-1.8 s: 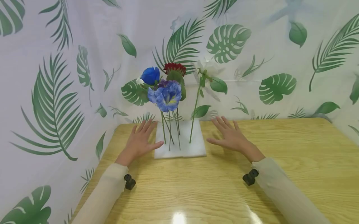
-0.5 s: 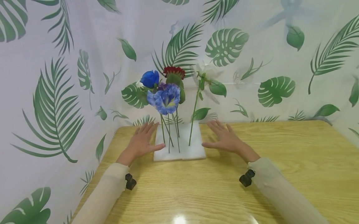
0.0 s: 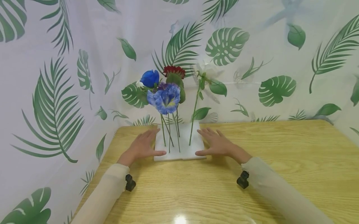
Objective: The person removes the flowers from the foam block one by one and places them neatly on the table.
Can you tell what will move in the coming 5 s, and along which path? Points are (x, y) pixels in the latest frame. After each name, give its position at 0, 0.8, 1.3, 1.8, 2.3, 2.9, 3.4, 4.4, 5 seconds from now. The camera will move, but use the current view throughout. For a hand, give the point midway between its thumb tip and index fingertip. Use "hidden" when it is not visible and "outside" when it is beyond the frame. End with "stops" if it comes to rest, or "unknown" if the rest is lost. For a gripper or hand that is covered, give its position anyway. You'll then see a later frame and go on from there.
white foam block: (180, 142) (180, 142) (187, 143) (203, 143) (220, 143) (231, 143) (236, 141) (238, 141) (239, 141)
light blue ruffled flower: (167, 111) (167, 111) (175, 111) (196, 111) (218, 111) (234, 110) (240, 108) stops
dark blue rose: (152, 86) (152, 86) (159, 87) (177, 89) (197, 91) (211, 91) (216, 91) stops
purple ruffled flower: (163, 86) (163, 86) (170, 88) (191, 87) (213, 86) (228, 85) (232, 83) stops
left hand: (169, 138) (170, 143) (175, 145) (189, 145) (204, 144) (214, 144) (219, 142) (220, 142) (223, 137)
right hand: (201, 138) (202, 144) (209, 145) (224, 147) (240, 148) (252, 147) (256, 145) stops

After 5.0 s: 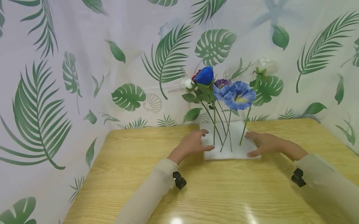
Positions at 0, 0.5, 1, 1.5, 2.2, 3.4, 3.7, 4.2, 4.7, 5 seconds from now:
light blue ruffled flower: (232, 108) (232, 108) (232, 108) (229, 108) (224, 98) (156, 93) (135, 104) (121, 119) (119, 130) (120, 132)
left hand: (214, 137) (225, 131) (229, 136) (228, 135) (225, 129) (167, 125) (149, 133) (135, 143) (129, 150) (127, 153)

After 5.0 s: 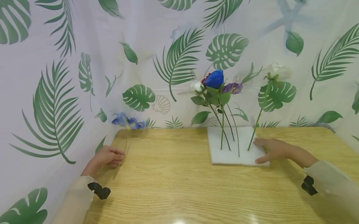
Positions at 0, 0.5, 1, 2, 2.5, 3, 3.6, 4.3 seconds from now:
light blue ruffled flower: (128, 132) (128, 138) stops
left hand: (134, 152) (134, 155) (135, 157) (187, 130) (218, 124) (224, 128) (226, 131) (227, 131)

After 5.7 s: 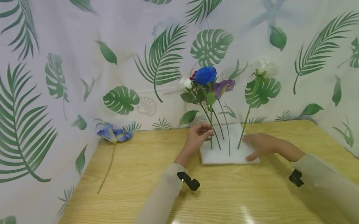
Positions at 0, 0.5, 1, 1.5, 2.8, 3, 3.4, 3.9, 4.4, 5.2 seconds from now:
dark blue rose: (209, 97) (210, 98) (213, 97) (210, 97) (197, 101) (196, 102) (197, 103) (192, 101) (192, 103) (200, 98)
left hand: (215, 129) (215, 130) (217, 130) (216, 130) (214, 129) (213, 129) (212, 129) (212, 128) (212, 128) (214, 121)

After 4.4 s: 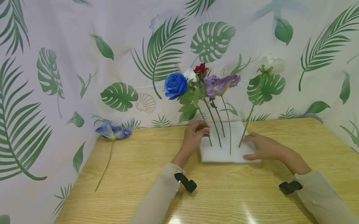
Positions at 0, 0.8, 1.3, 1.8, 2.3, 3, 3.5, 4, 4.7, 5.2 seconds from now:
dark blue rose: (192, 101) (200, 95) (180, 90) (153, 101) (128, 115) (126, 127) (127, 132) (127, 138) (127, 140) (127, 141)
left hand: (213, 127) (214, 119) (190, 120) (153, 133) (131, 144) (128, 153) (128, 156) (127, 158) stops

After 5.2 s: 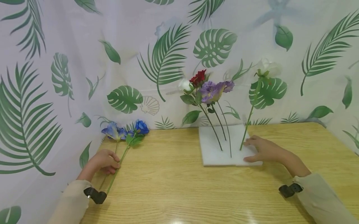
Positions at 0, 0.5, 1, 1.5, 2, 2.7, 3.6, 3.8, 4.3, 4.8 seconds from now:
purple ruffled flower: (217, 101) (217, 101) (217, 101) (217, 101) (217, 101) (216, 101) (218, 97) (222, 95) (224, 93) (212, 90)
left hand: (130, 160) (136, 148) (174, 137) (211, 127) (227, 131) (233, 138) (234, 134) (234, 134) (230, 134) (211, 132)

